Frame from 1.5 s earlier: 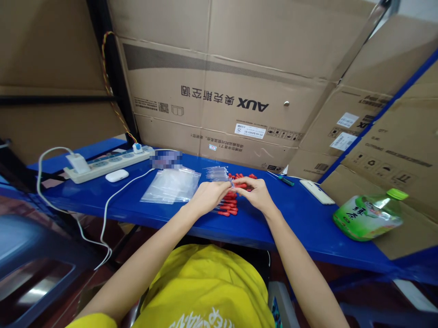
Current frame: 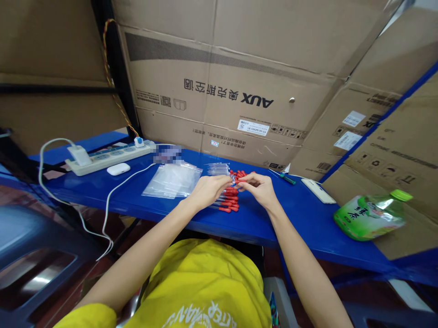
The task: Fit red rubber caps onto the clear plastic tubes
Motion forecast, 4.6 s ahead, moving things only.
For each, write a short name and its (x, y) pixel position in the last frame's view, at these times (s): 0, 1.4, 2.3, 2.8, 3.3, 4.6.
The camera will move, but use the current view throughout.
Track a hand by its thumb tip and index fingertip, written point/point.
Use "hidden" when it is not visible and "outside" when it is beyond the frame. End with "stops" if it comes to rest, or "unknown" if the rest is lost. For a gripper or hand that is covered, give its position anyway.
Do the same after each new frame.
left hand: (230, 184)/(231, 187) (229, 182)/(228, 183) (221, 180)/(223, 182) (229, 185)/(226, 189) (229, 186)/(227, 188) (228, 185)/(223, 189)

